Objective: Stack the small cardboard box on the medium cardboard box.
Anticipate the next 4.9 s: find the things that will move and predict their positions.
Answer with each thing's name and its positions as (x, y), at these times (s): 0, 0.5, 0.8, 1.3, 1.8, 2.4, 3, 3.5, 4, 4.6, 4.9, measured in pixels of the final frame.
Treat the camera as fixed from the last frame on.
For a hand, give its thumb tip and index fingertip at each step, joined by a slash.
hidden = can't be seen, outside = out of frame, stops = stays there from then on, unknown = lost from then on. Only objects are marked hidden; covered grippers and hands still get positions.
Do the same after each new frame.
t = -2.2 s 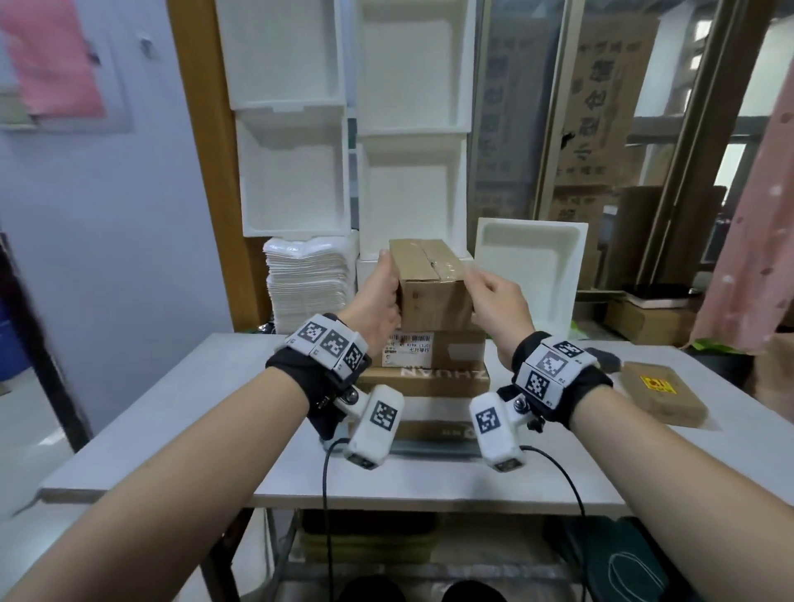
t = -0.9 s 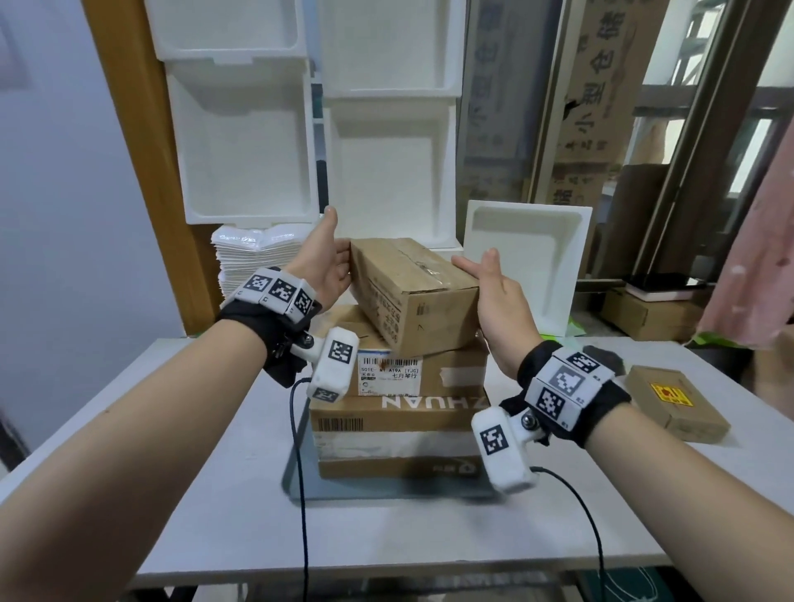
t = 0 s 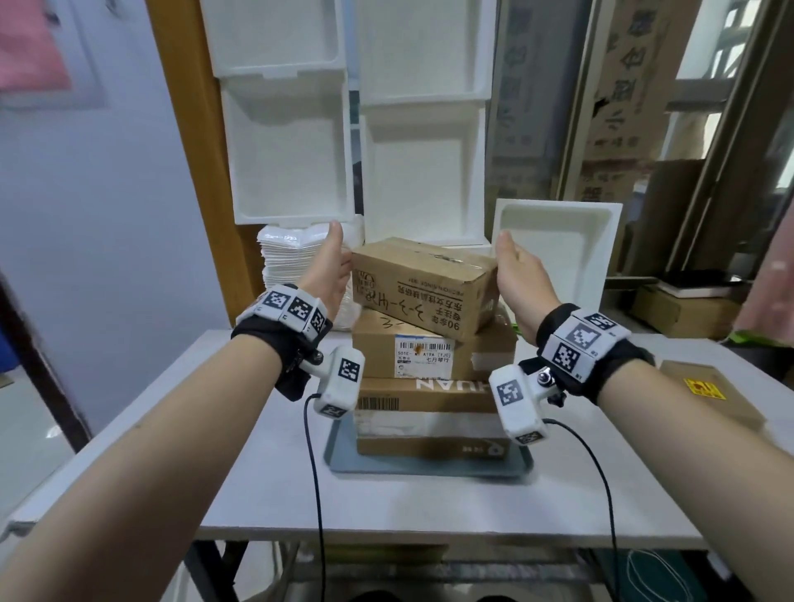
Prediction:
left hand: (334, 222)/(352, 256) (337, 223)/(373, 257) (338, 239)/(366, 271) (346, 240)/(381, 267) (353, 239)/(376, 267) (353, 247)/(387, 272) (341, 255)/(368, 283) (335, 311)/(383, 332) (339, 320)/(387, 339) (337, 356)/(387, 372) (340, 379)/(379, 385)
right hand: (501, 225)/(484, 241) (501, 208)/(478, 228) (509, 223)/(470, 260) (509, 226)/(472, 256) (497, 243)/(473, 265) (498, 250)/(473, 285) (522, 250)/(493, 264) (539, 311)/(486, 338) (527, 328)/(487, 345) (537, 345)/(487, 360) (532, 381)/(495, 395)

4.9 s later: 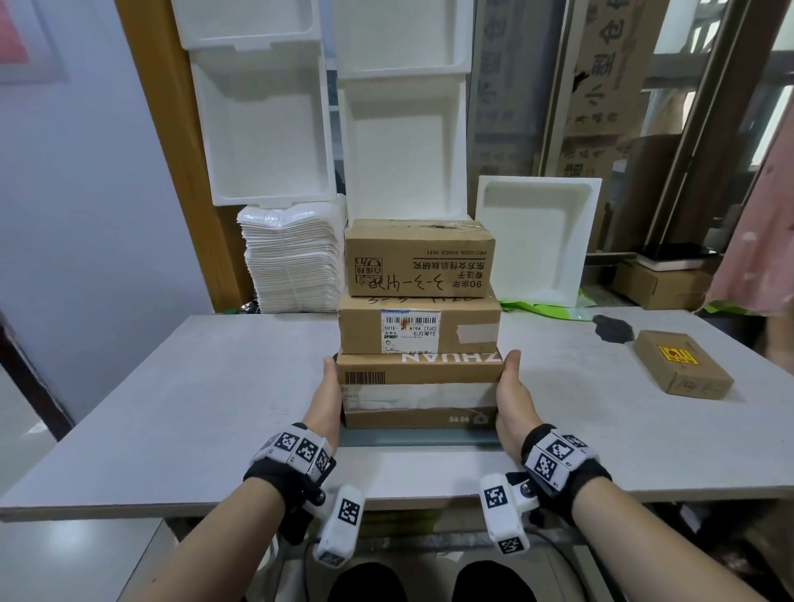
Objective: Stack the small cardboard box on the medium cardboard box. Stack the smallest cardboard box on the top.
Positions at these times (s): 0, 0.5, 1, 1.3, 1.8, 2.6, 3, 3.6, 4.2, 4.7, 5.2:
smallest cardboard box with yellow sticker: (682, 364) (682, 364) (682, 364) (682, 364) (682, 364) (682, 364) (682, 364) (682, 364) (682, 364) (676, 360) (665, 345)
left hand: (326, 356)/(365, 361) (326, 351)/(355, 364) (322, 355)/(352, 365) (322, 352)/(346, 367) (322, 353)/(346, 368) (297, 298)/(314, 313) (303, 180)/(323, 208) (572, 234)/(562, 254) (666, 320)/(651, 341) (673, 337)/(701, 351) (659, 322)/(684, 335)
right hand: (514, 351)/(479, 367) (511, 358)/(489, 375) (510, 357)/(489, 377) (509, 355)/(490, 377) (510, 356)/(494, 377) (532, 327)/(504, 350) (565, 282)/(534, 309) (688, 291)/(635, 320) (759, 326)/(719, 346) (728, 343)/(698, 359) (722, 332)/(684, 344)

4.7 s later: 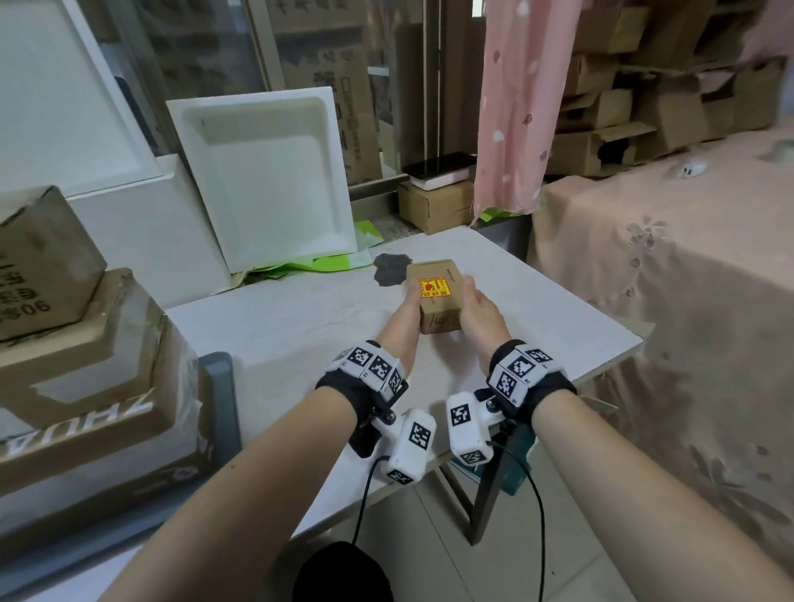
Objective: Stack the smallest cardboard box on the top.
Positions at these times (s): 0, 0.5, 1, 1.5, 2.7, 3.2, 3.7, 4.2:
smallest cardboard box with yellow sticker: (437, 295) (414, 288) (352, 221) outside outside outside stops
left hand: (416, 279)/(449, 284) (389, 271)/(422, 276) (301, 190)/(373, 205) outside outside outside outside outside
right hand: (467, 271)/(456, 288) (448, 265)/(431, 282) (397, 192)/(373, 218) outside/(92, 112) outside outside outside outside

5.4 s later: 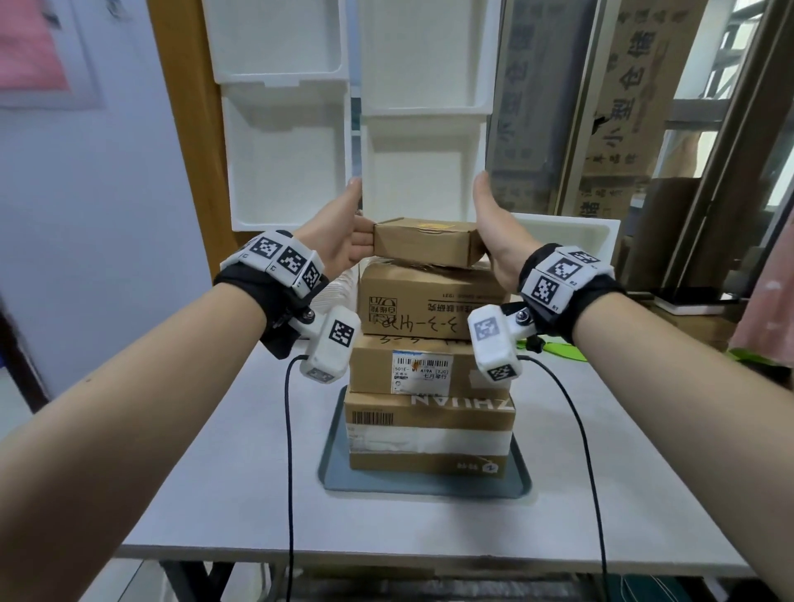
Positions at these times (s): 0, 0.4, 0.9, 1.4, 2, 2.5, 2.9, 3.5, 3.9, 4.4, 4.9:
left hand: (361, 183)/(374, 232) (360, 187)/(372, 234) (373, 181)/(373, 226) (389, 181)/(380, 226) (392, 183)/(391, 223) (387, 189)/(391, 228) (370, 190)/(384, 219) (322, 254)/(340, 284) (307, 343)/(320, 373) (313, 386)/(323, 417) (332, 375)/(340, 407)
right hand: (482, 169)/(479, 196) (484, 174)/(484, 202) (478, 185)/(481, 213) (477, 189)/(485, 223) (472, 206)/(470, 248) (469, 208)/(462, 246) (471, 208)/(466, 222) (539, 241)/(519, 269) (536, 328)/(521, 357) (524, 389)/(505, 423) (528, 377)/(503, 412)

